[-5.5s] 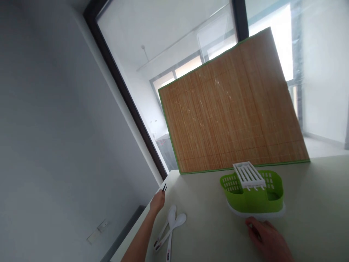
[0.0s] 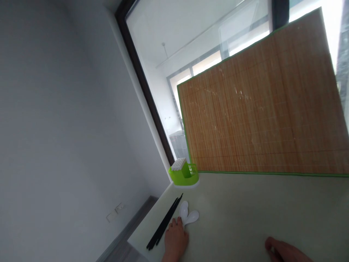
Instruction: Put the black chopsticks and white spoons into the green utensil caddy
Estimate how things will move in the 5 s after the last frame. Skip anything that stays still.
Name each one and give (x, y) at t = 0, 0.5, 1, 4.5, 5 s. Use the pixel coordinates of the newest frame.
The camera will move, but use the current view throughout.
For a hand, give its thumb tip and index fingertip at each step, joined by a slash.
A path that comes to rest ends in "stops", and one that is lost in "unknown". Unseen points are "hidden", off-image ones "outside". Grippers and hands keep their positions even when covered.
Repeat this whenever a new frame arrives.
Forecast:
bunch of white spoons: (186, 217) (186, 215) (196, 212) (305, 256) (305, 256)
bundle of black chopsticks: (165, 223) (165, 223) (165, 223) hidden (248, 234)
left hand: (181, 233)/(179, 218) (177, 223)/(179, 220) (189, 224)/(191, 219) unknown

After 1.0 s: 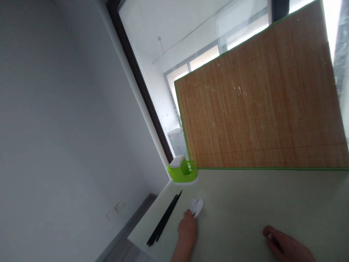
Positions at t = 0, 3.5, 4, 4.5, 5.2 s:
bunch of white spoons: (195, 209) (303, 250) stops
bundle of black chopsticks: (164, 219) hidden (247, 229) (268, 231) (271, 240)

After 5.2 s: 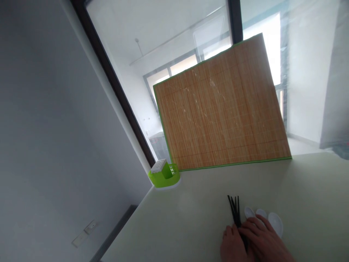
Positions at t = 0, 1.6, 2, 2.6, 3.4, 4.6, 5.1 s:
green utensil caddy: (164, 175) (166, 176) (191, 174) (249, 169) (263, 183) (252, 179) (252, 179)
left hand: (247, 249)/(234, 225) (163, 167)/(157, 166) unknown

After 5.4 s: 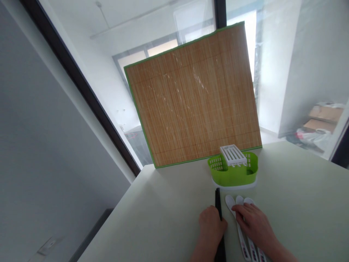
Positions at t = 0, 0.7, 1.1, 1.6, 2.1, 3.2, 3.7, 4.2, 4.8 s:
pair of black chopsticks: hidden hidden (214, 206) (212, 206) (210, 207) (205, 145) (220, 156) stops
left hand: (219, 219)/(216, 215) (220, 220)/(220, 223) (215, 207)/(215, 213) (212, 208)/(212, 212) (212, 212)/(212, 215) (205, 145)/(203, 145) (219, 156)/(216, 157) (217, 156)/(216, 157) (222, 216)/(215, 212)
right hand: (238, 213)/(233, 212) (239, 212)/(233, 212) (237, 210)/(232, 206) (208, 199)/(210, 204) (208, 202)/(211, 206) (247, 203)/(243, 197) unknown

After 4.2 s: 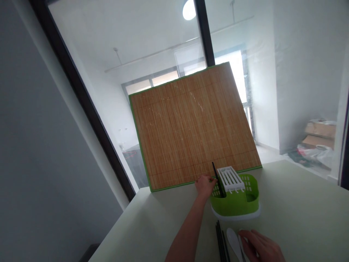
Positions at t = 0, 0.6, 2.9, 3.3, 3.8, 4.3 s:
pair of black chopsticks: hidden hidden (222, 240) (221, 244) (223, 242) (198, 166)
left hand: (215, 179)/(214, 180) (225, 259)/(217, 251) (229, 248)/(226, 241) (223, 244)/(222, 240) (222, 238)/(224, 234) (195, 160)/(194, 158)
right hand: (245, 242)/(240, 236) (241, 246)/(235, 242) outside outside outside (238, 252)/(231, 244)

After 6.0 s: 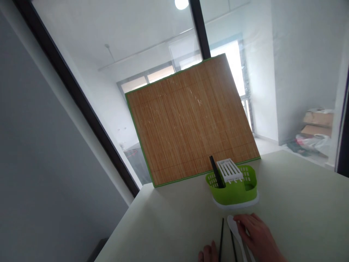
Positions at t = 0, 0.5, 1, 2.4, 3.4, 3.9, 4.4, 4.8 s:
pair of black chopsticks: (226, 242) (220, 242) (214, 242) (218, 230) (198, 166) (209, 171) (214, 172) (215, 173)
right hand: (240, 224)/(234, 222) (239, 228)/(234, 228) (238, 231)/(232, 230) (224, 250)/(229, 255) (236, 238)/(230, 227) (235, 232)/(230, 227) (235, 230)/(231, 232) (235, 229)/(232, 232)

